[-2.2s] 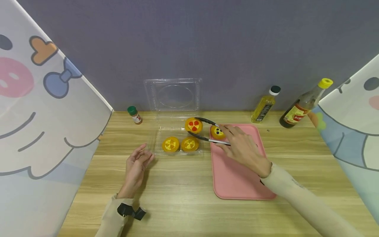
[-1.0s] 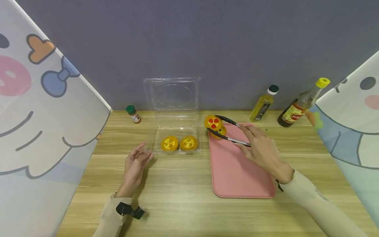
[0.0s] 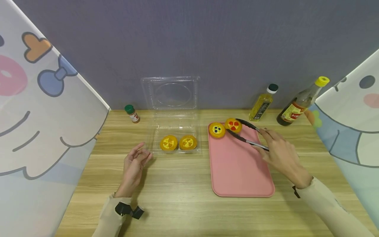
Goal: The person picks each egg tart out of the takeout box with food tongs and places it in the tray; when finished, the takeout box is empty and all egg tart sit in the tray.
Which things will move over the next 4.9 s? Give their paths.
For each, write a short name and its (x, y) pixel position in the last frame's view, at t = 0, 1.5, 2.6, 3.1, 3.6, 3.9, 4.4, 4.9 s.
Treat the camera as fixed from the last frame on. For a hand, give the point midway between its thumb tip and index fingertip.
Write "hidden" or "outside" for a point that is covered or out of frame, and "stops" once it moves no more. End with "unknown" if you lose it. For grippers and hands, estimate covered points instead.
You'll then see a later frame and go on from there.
black-tipped metal food tongs: (251, 135) (247, 136) (214, 134) (203, 137) (198, 136) (195, 136) (189, 138) (186, 139)
right hand: (260, 140) (254, 140) (218, 137) (208, 139) (200, 138) (196, 138) (189, 140) (186, 140)

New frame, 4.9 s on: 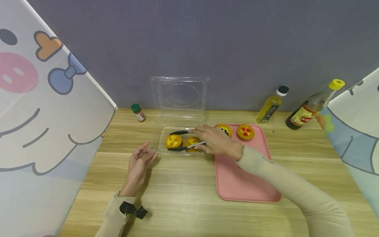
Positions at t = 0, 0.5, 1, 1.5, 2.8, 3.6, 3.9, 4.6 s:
black-tipped metal food tongs: (192, 140) (191, 141) (192, 141) (196, 138) (232, 141) (246, 149) (247, 152) (246, 157)
egg tart with yellow topping: (174, 142) (173, 142) (174, 141) (178, 137) (211, 135) (226, 142) (227, 146) (225, 150)
right hand: (192, 141) (192, 143) (192, 143) (198, 140) (237, 147) (254, 155) (254, 159) (252, 163)

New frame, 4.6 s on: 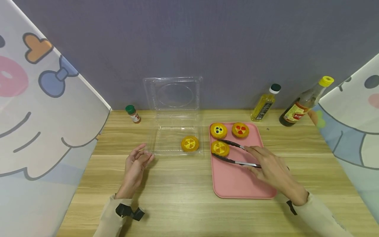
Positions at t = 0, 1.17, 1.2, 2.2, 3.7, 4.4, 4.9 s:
black-tipped metal food tongs: (240, 155) (238, 151) (237, 151) (216, 140) (206, 139) (200, 137) (201, 137)
right hand: (247, 161) (245, 156) (245, 156) (221, 143) (207, 142) (202, 139) (203, 138)

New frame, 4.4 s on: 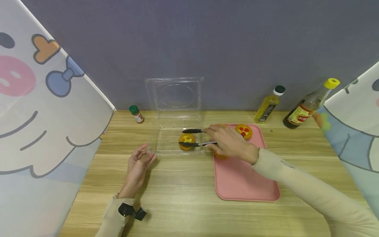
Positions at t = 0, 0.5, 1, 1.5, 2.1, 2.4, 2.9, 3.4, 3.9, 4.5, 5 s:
black-tipped metal food tongs: (203, 138) (204, 137) (204, 139) (204, 139) (205, 140) (205, 141) (208, 142) (220, 143) (231, 146) (252, 151) (265, 155)
egg tart with yellow topping: (187, 142) (187, 142) (187, 142) (186, 142) (186, 141) (186, 140) (187, 139) (198, 138) (209, 139) (229, 141) (242, 145)
right hand: (205, 140) (205, 139) (206, 140) (206, 142) (206, 142) (208, 143) (211, 144) (227, 148) (239, 151) (260, 156) (274, 162)

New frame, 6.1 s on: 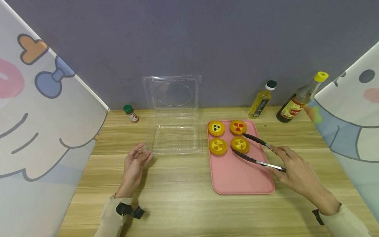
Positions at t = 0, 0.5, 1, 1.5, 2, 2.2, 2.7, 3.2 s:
black-tipped metal food tongs: (264, 153) (266, 150) (274, 146) (283, 144) (286, 146) (286, 148) stops
right hand: (273, 161) (273, 156) (280, 151) (292, 149) (296, 151) (295, 153) (293, 153) (288, 149)

